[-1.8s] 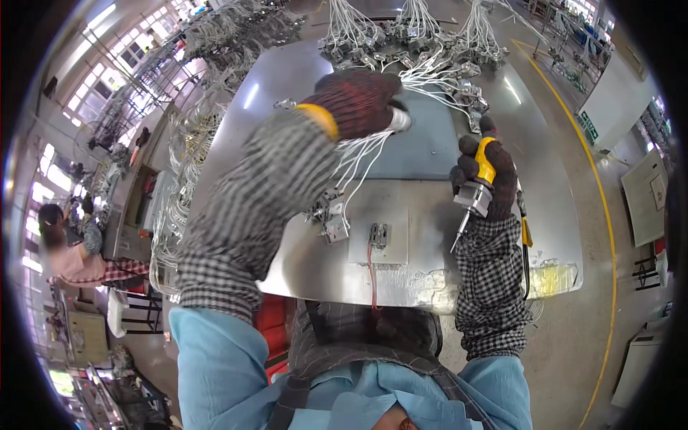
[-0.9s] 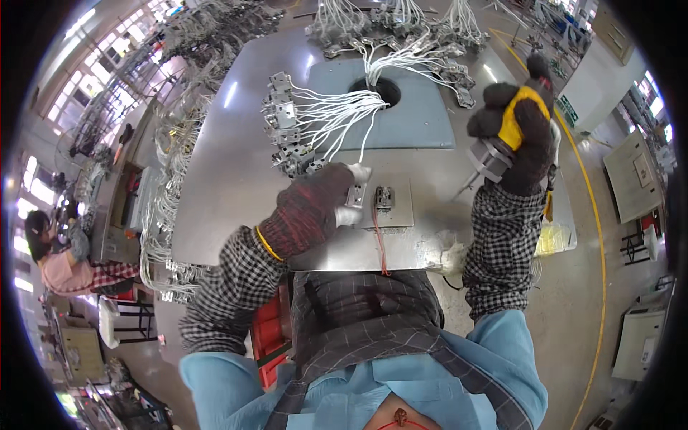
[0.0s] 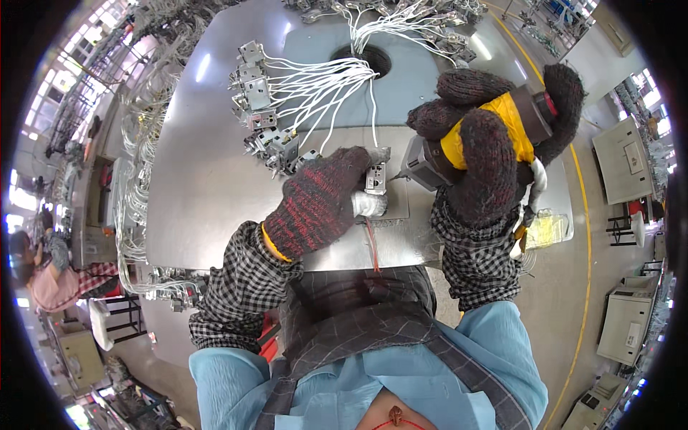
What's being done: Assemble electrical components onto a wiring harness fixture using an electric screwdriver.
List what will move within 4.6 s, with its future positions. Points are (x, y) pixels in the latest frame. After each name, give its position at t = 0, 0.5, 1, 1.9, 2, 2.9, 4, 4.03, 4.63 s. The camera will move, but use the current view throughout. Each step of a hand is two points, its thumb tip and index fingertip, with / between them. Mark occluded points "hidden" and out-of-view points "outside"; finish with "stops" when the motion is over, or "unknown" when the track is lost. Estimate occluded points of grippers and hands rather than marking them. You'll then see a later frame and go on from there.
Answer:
electric screwdriver with yellow tape: (482, 133) (465, 139) (461, 141) (465, 138) (464, 138) (512, 129) (458, 137) (458, 136) (470, 135)
metal thermostat with white wire: (375, 177) (377, 178) (375, 185) (375, 185) (375, 185) (411, 183) hidden hidden hidden
metal thermostat with white wire: hidden hidden hidden hidden hidden (384, 181) (416, 197) stops
metal thermostat with white wire: (307, 159) (307, 159) (307, 159) (307, 159) (307, 159) (307, 159) hidden hidden (354, 184)
left hand: (382, 203)/(379, 155) (384, 206)/(377, 156) (279, 171)/(299, 127) (275, 114)/(282, 112) (294, 126)/(299, 125) (404, 217)/(392, 151) (328, 178)/(331, 160) (330, 178)/(335, 160) (359, 212)/(350, 167)
right hand: (486, 105)/(551, 64) (441, 130)/(505, 57) (454, 126)/(479, 62) (442, 128)/(507, 59) (438, 132)/(500, 60) (529, 100)/(567, 67) (396, 151)/(458, 73) (396, 151)/(459, 73) (425, 138)/(485, 67)

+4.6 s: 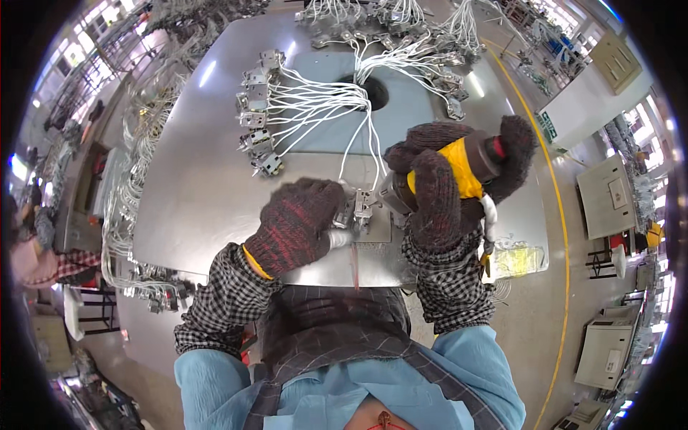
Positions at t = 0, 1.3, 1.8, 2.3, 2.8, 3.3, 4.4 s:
electric screwdriver with yellow tape: (451, 170) (450, 169) (449, 167) (451, 167) (452, 166) (484, 161) (450, 175)
metal thermostat with white wire: (343, 206) (364, 206) (364, 206) (364, 206) (364, 206) (364, 206) hidden
metal thermostat with white wire: hidden hidden hidden (322, 169) (318, 165) (356, 198) (402, 223)
metal thermostat with white wire: hidden hidden hidden hidden hidden (280, 156) (314, 175)
left hand: (345, 233)/(340, 191) (339, 165)/(310, 103) (313, 195)/(314, 144) (299, 147)/(323, 135) (301, 184)/(310, 155) (379, 224)/(365, 183) (322, 193)/(324, 150)
right hand: (412, 170)/(472, 111) (423, 151)/(502, 106) (426, 150)/(495, 103) (434, 150)/(511, 109) (445, 149)/(507, 106) (492, 139)/(550, 110) (441, 155)/(517, 117)

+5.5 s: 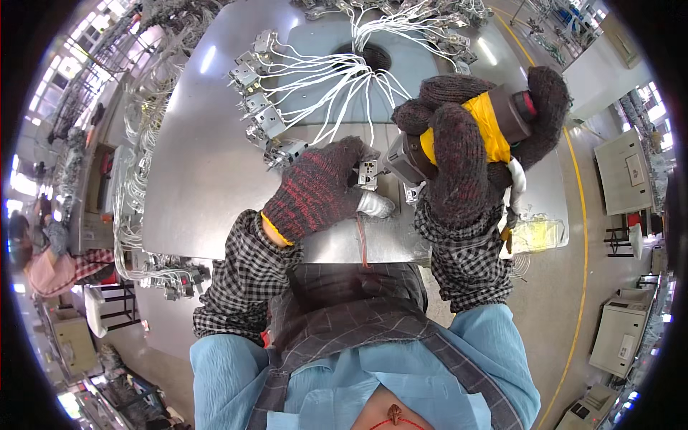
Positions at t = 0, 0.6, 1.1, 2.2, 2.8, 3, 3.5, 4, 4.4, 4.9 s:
electric screwdriver with yellow tape: (466, 132) (454, 136) (462, 134) (454, 127) (455, 137) (473, 125) (468, 129) (451, 136) (449, 139) (457, 139)
metal thermostat with white wire: hidden (311, 155) (322, 155) (364, 177) (364, 177) (364, 177) (364, 177) (364, 177) hidden hidden
metal thermostat with white wire: hidden hidden hidden hidden (316, 130) (316, 159) (364, 170) (366, 177) stops
left hand: (383, 214)/(362, 160) (297, 165)/(310, 131) (331, 163)/(324, 130) (332, 190)/(329, 138) (284, 132)/(304, 124) (347, 179)/(332, 134) (379, 203)/(352, 163) (352, 174)/(336, 115) (312, 156)/(313, 115) (312, 134)/(310, 102)
right hand: (430, 117)/(503, 63) (390, 133)/(429, 65) (438, 113)/(506, 61) (426, 113)/(386, 97) (413, 119)/(498, 65) (468, 107)/(535, 56) (458, 108)/(535, 63) (401, 130)/(491, 60) (405, 128)/(496, 68) (411, 128)/(479, 75)

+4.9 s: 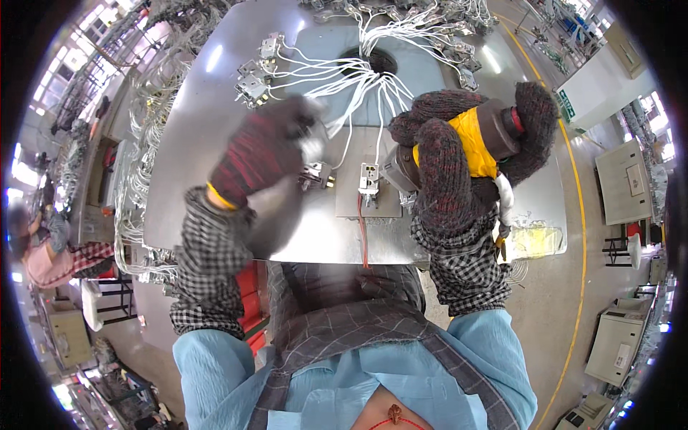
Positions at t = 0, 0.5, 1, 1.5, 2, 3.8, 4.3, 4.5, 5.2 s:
electric screwdriver with yellow tape: (460, 144) (460, 147) (470, 134) (480, 130) (452, 140) (510, 123) (448, 119) (477, 120) (469, 134)
metal thermostat with white wire: (311, 135) (336, 163) (343, 165) (362, 168) (372, 180) (391, 171) hidden hidden hidden
metal thermostat with white wire: hidden hidden hidden (316, 137) (316, 137) (364, 166) (356, 163) (366, 171) (375, 178)
left hand: (318, 135)/(317, 104) (345, 188)/(346, 146) (365, 195)/(357, 145) (370, 196)/(357, 150) (378, 199)/(368, 160) (383, 194)/(374, 143) (379, 197)/(361, 148) (385, 200)/(362, 153) (386, 209)/(370, 164)
right hand: (416, 133)/(483, 84) (417, 138)/(488, 80) (460, 118)/(517, 69) (465, 104)/(545, 74) (416, 120)/(482, 61) (503, 101)/(548, 82) (417, 105)/(483, 50) (456, 102)/(523, 57) (440, 116)/(529, 73)

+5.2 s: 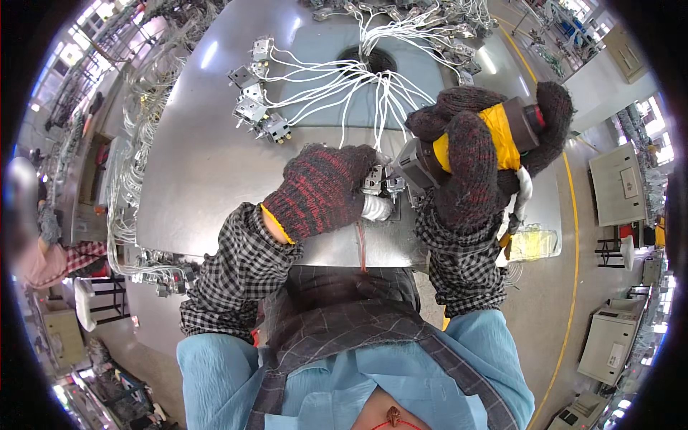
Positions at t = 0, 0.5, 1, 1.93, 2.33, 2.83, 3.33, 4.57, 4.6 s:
electric screwdriver with yellow tape: (475, 141) (459, 141) (465, 150) (506, 137) (468, 142) (459, 138) (494, 134) (464, 138) (464, 138)
metal thermostat with white wire: hidden (326, 158) (337, 168) (366, 170) (375, 184) (396, 193) stops
metal thermostat with white wire: hidden hidden hidden hidden hidden (323, 174) (348, 168) (370, 177) (370, 177)
metal thermostat with white wire: hidden hidden hidden (280, 129) (280, 129) (280, 129) (280, 129) (332, 141) (334, 141)
left hand: (384, 212)/(369, 165) (331, 177)/(334, 132) (348, 178)/(347, 148) (384, 202)/(360, 156) (383, 213)/(369, 160) (326, 193)/(331, 157) (357, 181)/(346, 146) (335, 156)/(336, 134) (327, 149)/(335, 130)
right hand: (447, 122)/(536, 82) (441, 107)/(448, 73) (425, 147)/(519, 93) (519, 117)/(567, 93) (434, 115)/(525, 72) (458, 99)/(419, 78) (493, 106)/(507, 76) (456, 108)/(506, 68) (456, 108)/(500, 67)

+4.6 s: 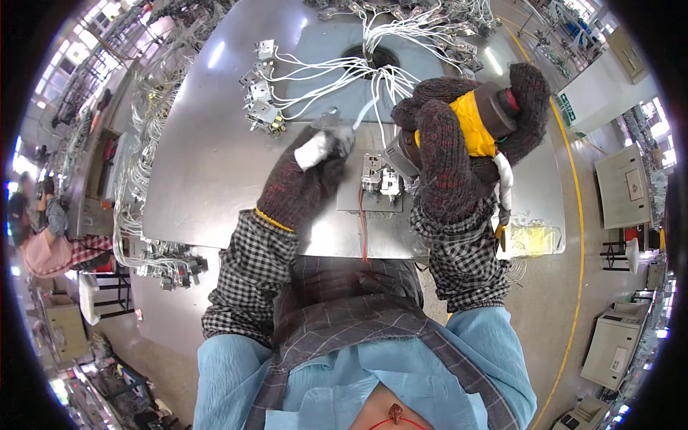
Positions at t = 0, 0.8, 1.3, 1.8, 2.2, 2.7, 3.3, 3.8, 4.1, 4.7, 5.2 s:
electric screwdriver with yellow tape: (460, 127) (485, 122) (458, 133) (463, 131) (507, 122) (480, 125) (456, 129) (456, 126) (494, 123) (464, 130) (458, 131)
metal thermostat with white wire: (337, 134) (362, 163) (373, 173) (373, 172) (421, 192) hidden hidden hidden hidden hidden hidden
metal thermostat with white wire: hidden hidden hidden (325, 166) (389, 168) (369, 168) (372, 176) (372, 176) (417, 180) hidden hidden
metal thermostat with white wire: hidden hidden hidden hidden (296, 139) (296, 139) (307, 142) (331, 141) (376, 163) (375, 169) (371, 174)
metal thermostat with white wire: hidden hidden hidden hidden hidden hidden hidden hidden (287, 145) (287, 145) (323, 158)
left hand: (330, 142)/(339, 124) (373, 197)/(362, 147) (373, 208)/(375, 142) (337, 188)/(341, 137) (398, 191)/(385, 138) (373, 188)/(373, 146) (313, 156)/(311, 109) (336, 162)/(339, 129) (381, 200)/(382, 142) (387, 198)/(370, 156) (320, 181)/(325, 139)
right hand: (450, 97)/(494, 59) (474, 98)/(541, 65) (446, 120)/(511, 66) (444, 120)/(518, 69) (497, 101)/(551, 78) (461, 96)/(533, 69) (420, 110)/(513, 66) (414, 114)/(489, 62) (480, 99)/(544, 71) (442, 110)/(507, 68) (429, 110)/(491, 67)

